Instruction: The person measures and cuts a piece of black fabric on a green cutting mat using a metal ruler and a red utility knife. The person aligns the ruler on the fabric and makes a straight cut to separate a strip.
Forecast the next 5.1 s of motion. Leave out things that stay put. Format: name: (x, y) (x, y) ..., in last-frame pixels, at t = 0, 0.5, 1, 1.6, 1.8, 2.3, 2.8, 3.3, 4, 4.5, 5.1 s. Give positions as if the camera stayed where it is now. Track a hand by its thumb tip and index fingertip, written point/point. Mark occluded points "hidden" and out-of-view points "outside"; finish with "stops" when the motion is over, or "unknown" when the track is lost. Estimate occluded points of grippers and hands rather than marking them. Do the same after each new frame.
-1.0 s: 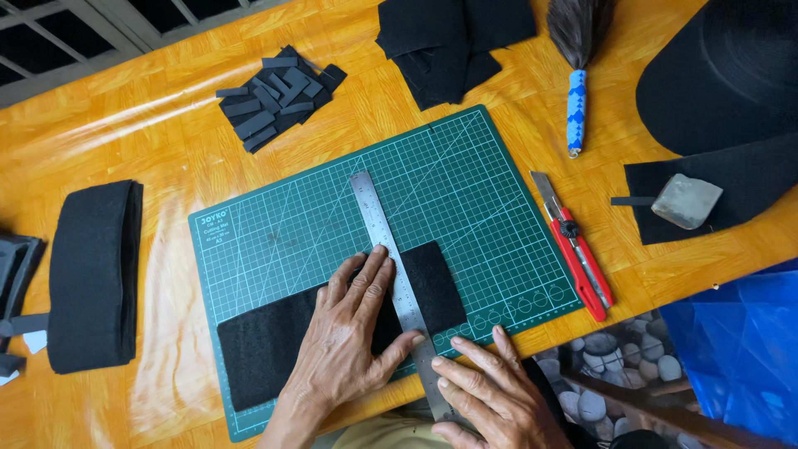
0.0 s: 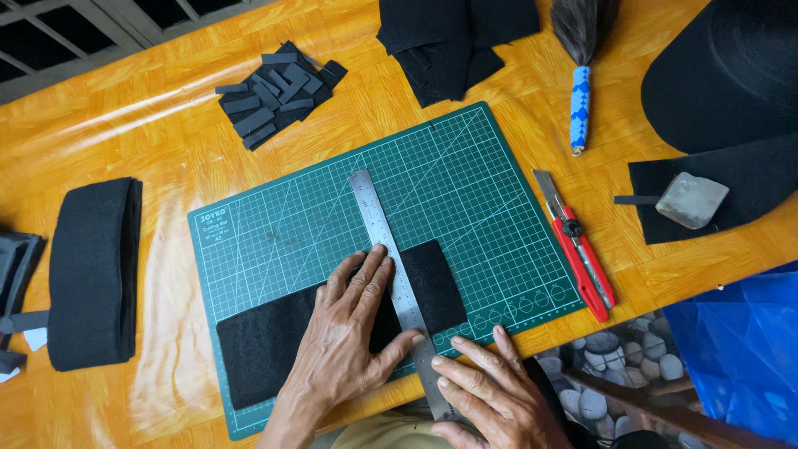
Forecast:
metal ruler: (404, 297) (404, 297) (394, 293) (408, 273) (419, 262) (412, 256) (436, 253) (415, 255) (418, 254) (424, 253) (407, 257)
black fabric strip: (337, 327) (337, 327) (337, 327) (337, 327) (337, 327) (309, 323) (303, 327) (351, 318) (353, 319) (356, 312) (349, 318)
left hand: (419, 335)/(391, 259) (420, 335)/(391, 259) (412, 335)/(381, 261) (377, 351)/(346, 291) (306, 357)/(290, 316) (219, 377)/(211, 350) (212, 381)/(204, 351) (199, 383)/(193, 352) (186, 387)/(193, 356) (190, 382)/(186, 354) (197, 376)/(195, 348)
right hand: (429, 424)/(441, 392) (430, 424)/(442, 392) (406, 283)/(390, 267) (411, 296)/(405, 270) (427, 295)/(420, 265) (427, 290)/(403, 266) (442, 289)/(460, 283) (428, 297)/(420, 269) (431, 289)/(425, 263) (439, 297)/(428, 268) (424, 298)/(409, 271)

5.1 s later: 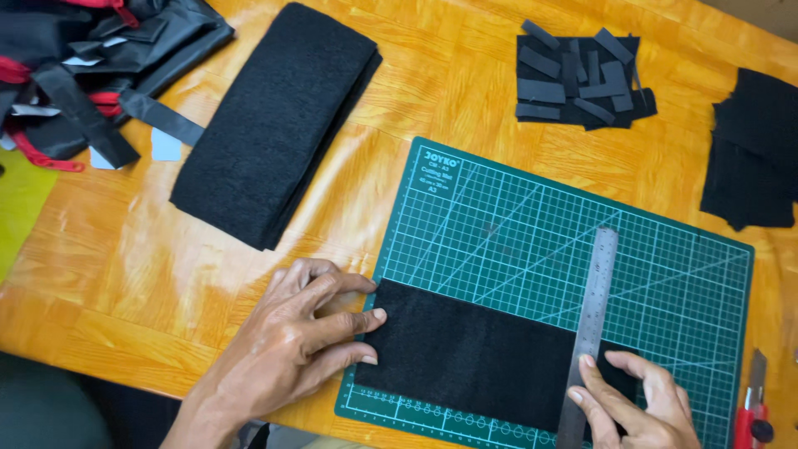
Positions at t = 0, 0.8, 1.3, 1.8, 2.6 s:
metal ruler: (587, 342) (591, 335) (583, 368) (594, 381) (597, 391)
left hand: (377, 358)/(381, 320) (371, 364)/(377, 327) (388, 375)/(389, 321) (609, 445)/(619, 409) (570, 413)/(591, 368)
right hand: (579, 392)/(585, 360) (580, 380)/(588, 352) (572, 392)/(579, 356) (586, 395)/(593, 365) (603, 417)/(613, 377)

